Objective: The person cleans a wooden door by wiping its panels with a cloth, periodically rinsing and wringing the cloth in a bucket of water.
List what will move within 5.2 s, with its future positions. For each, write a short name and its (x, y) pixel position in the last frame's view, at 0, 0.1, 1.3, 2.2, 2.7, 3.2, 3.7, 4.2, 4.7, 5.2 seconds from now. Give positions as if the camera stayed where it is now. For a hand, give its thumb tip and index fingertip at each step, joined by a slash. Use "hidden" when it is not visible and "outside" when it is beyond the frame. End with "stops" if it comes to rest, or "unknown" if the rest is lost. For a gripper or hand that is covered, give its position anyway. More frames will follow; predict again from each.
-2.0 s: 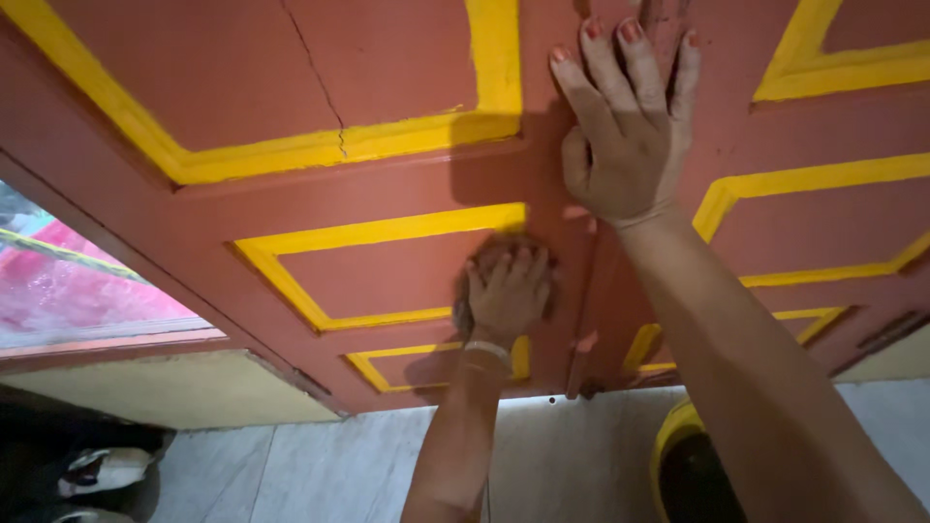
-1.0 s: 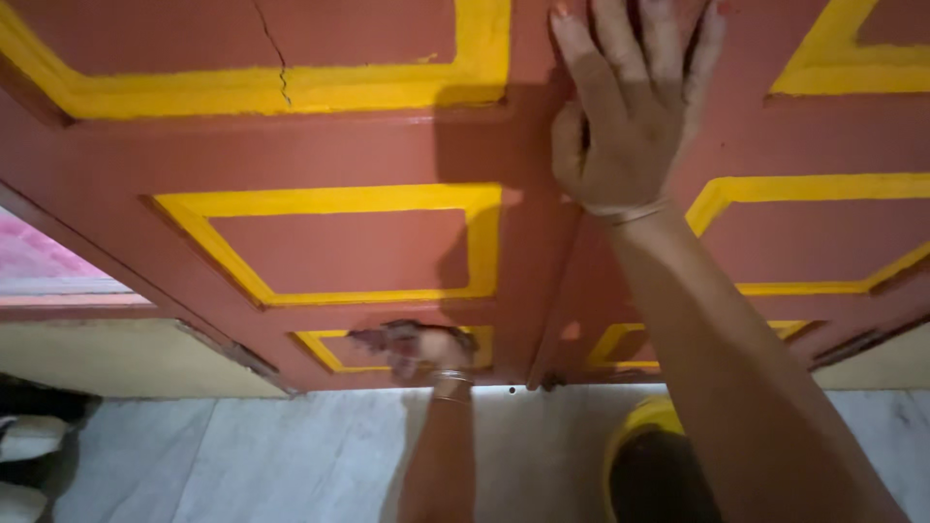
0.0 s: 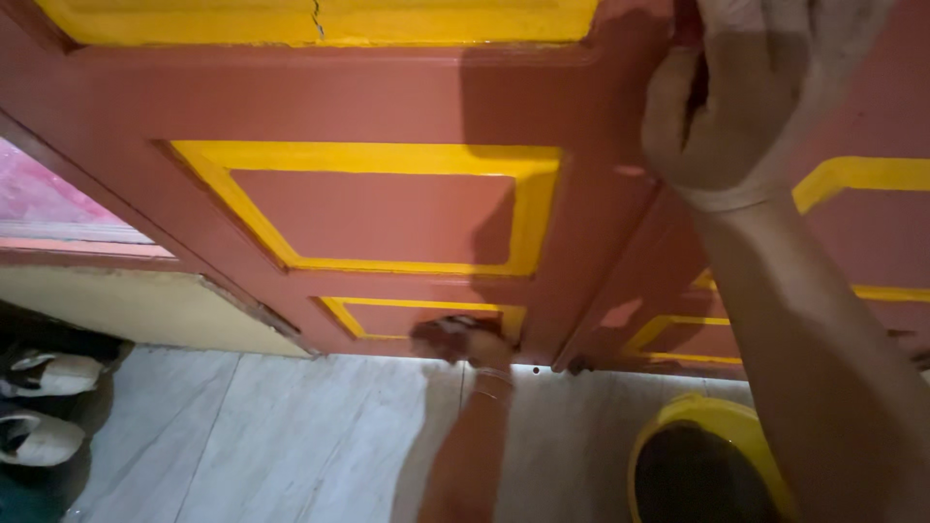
brownish-red patterned cloth: (450, 336) (498, 337) (434, 336) (504, 333) (427, 337) (501, 338) (379, 332) (411, 347) (411, 346) (505, 355)
left hand: (463, 320)/(454, 313) (488, 319)/(481, 311) (429, 321)/(445, 316) (481, 322)/(496, 315) (425, 334)/(411, 326) (472, 333)/(485, 322) (379, 327)/(363, 327) (415, 331)/(404, 326) (427, 332)/(416, 332) (524, 347)/(522, 335)
right hand: (721, 72)/outside (715, 74)/outside (521, 346)/(525, 322) (547, 348)/(548, 325) (608, 329)/(579, 318) (615, 331)/(579, 324) (623, 332)/(579, 320) (614, 329)/(575, 319) (613, 332)/(578, 321) (622, 343)/(587, 328)

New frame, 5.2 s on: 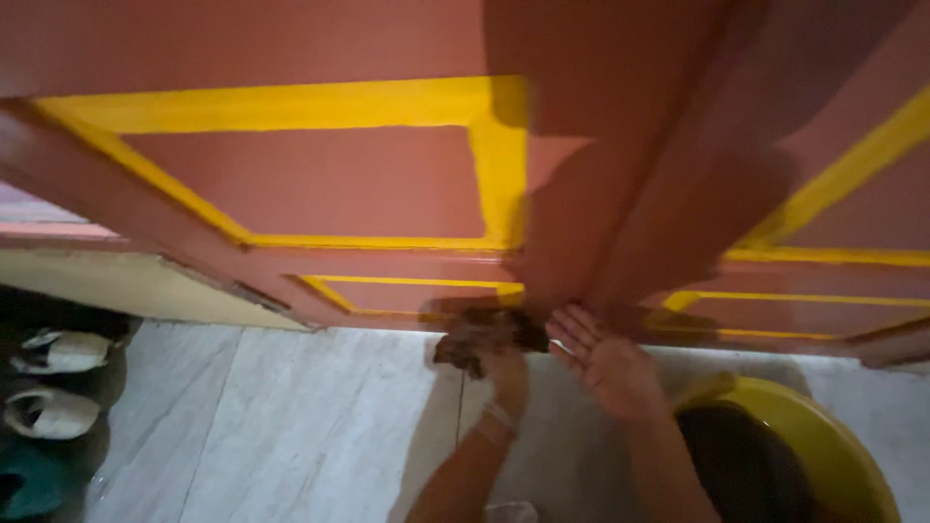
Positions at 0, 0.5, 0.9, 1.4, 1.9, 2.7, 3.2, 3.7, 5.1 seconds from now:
brownish-red patterned cloth: (485, 337) (628, 392) outside outside outside outside outside outside (790, 507)
left hand: (506, 328)/(505, 315) (619, 390)/(635, 378) outside outside outside outside outside outside outside/(741, 517)
right hand: (605, 327)/(569, 309) (648, 423)/(645, 356) outside outside outside outside outside outside outside/(777, 508)

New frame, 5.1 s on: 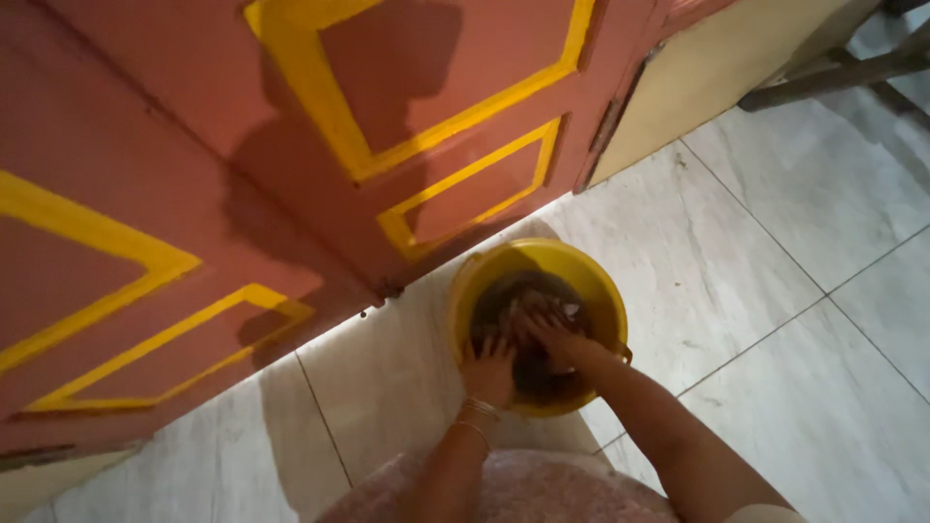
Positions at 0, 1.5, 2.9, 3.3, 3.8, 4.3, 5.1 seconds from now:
brownish-red patterned cloth: (535, 317) (553, 301) (552, 270) (557, 289) (528, 302) (542, 294) (552, 283)
left hand: (509, 365)/(512, 345) (530, 291)/(528, 277) (539, 298)/(535, 281) (509, 310)/(515, 286) (516, 362)/(519, 310) (548, 299)/(536, 276) (550, 287)/(548, 267)
right hand: (555, 368)/(530, 323) (592, 286)/(586, 276) (578, 238)/(559, 238) (589, 244)/(576, 240) (543, 337)/(527, 311) (554, 275)/(542, 274) (571, 327)/(590, 279)

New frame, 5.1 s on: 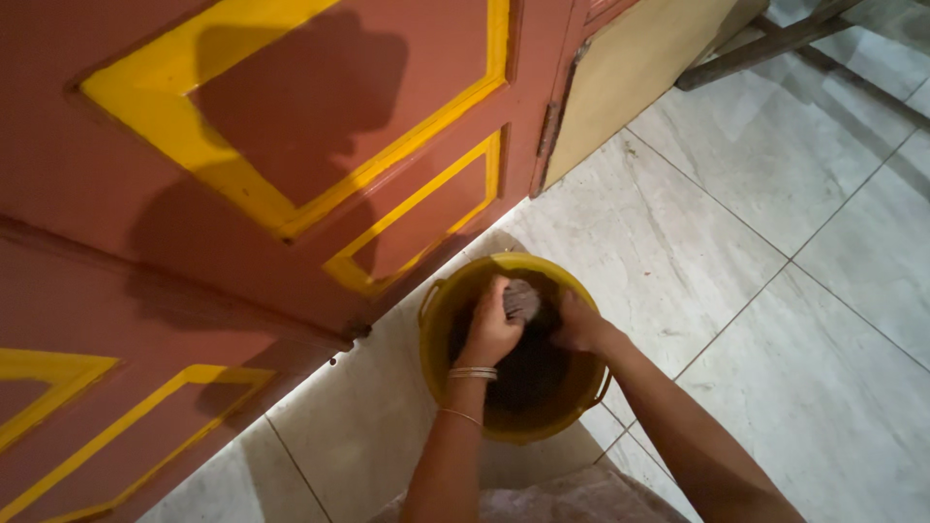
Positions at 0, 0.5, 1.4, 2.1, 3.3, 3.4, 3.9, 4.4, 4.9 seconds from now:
brownish-red patterned cloth: (519, 301) (540, 305) (514, 321) (510, 349) (517, 340) (513, 340) (498, 316) (514, 332) (506, 336)
left hand: (518, 305)/(512, 284) (538, 318)/(538, 276) (538, 370)/(530, 315) (529, 372)/(529, 376) (526, 352)/(515, 353) (513, 348)/(502, 350) (507, 332)/(499, 331) (523, 341)/(511, 342) (497, 334)/(494, 335)
right hand: (548, 339)/(559, 286) (553, 365)/(539, 313) (519, 344)/(505, 318) (514, 352)/(486, 326) (509, 333)/(504, 323) (514, 336)/(508, 323) (517, 334)/(496, 310) (520, 332)/(509, 314) (510, 355)/(510, 349)

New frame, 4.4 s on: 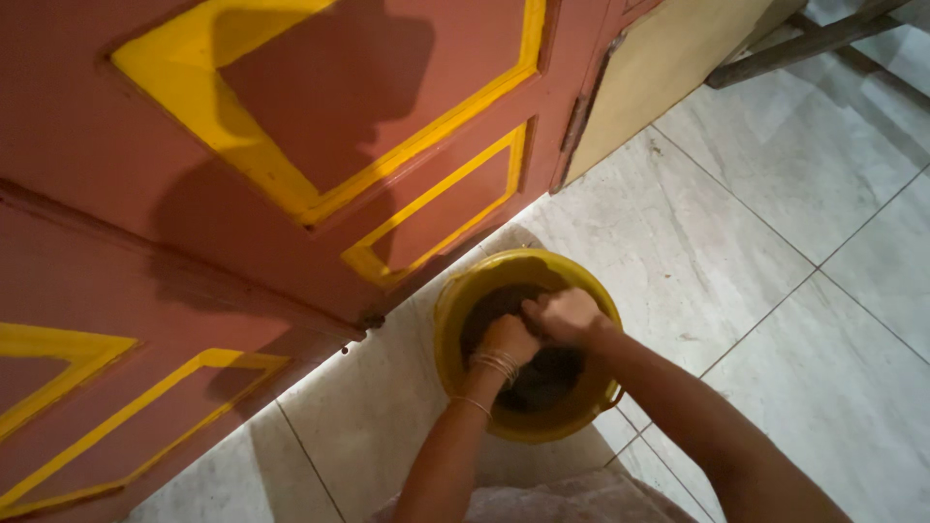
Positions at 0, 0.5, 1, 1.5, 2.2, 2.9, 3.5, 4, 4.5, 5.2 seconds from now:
brownish-red patterned cloth: (535, 325) (526, 330) (530, 334) (457, 278) (368, 269) (372, 304) (374, 318) (336, 354) (314, 294) (284, 294)
left hand: (544, 335)/(531, 336) (518, 327)/(514, 327) (509, 333)/(513, 305) (430, 288)/(427, 272) (323, 283)/(318, 257) (330, 327)/(326, 311) (324, 324)/(318, 311) (240, 389)/(236, 375) (238, 314)/(234, 305) (156, 305)/(154, 292)
right hand: (542, 326)/(531, 307) (530, 349)/(529, 343) (533, 356)/(516, 332) (493, 263)/(481, 228) (390, 222)/(379, 211) (412, 271)/(408, 260) (421, 305)/(386, 297) (398, 271)/(350, 269) (370, 229)/(321, 236) (347, 218)/(336, 228)

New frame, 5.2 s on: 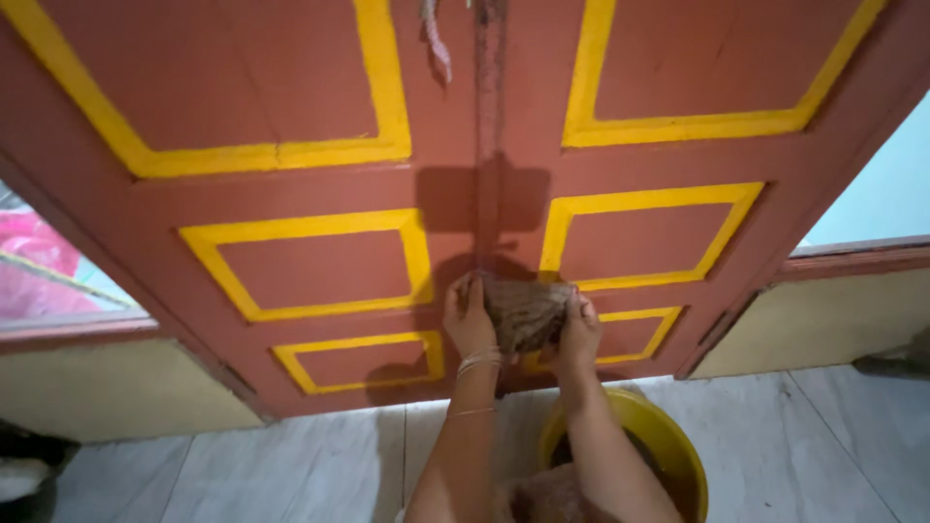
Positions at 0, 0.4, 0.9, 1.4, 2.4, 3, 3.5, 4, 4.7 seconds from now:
brownish-red patterned cloth: (525, 314) (500, 330) (516, 301) (511, 289) (515, 278) (557, 243) (518, 261) (521, 270) (537, 234)
left hand: (475, 283)/(473, 278) (454, 293)/(447, 289) (474, 303)/(467, 293) (502, 300)/(494, 283) (500, 298)/(502, 288) (502, 310)/(480, 249) (481, 268)/(474, 251) (505, 277)/(493, 253) (508, 289)/(491, 243)
right hand: (576, 294)/(566, 296) (573, 286)/(569, 287) (577, 288)/(576, 288) (537, 293)/(538, 272) (522, 299)/(525, 274) (538, 265)/(561, 251) (514, 273)/(532, 249) (542, 309)/(549, 234) (512, 271)/(527, 227)

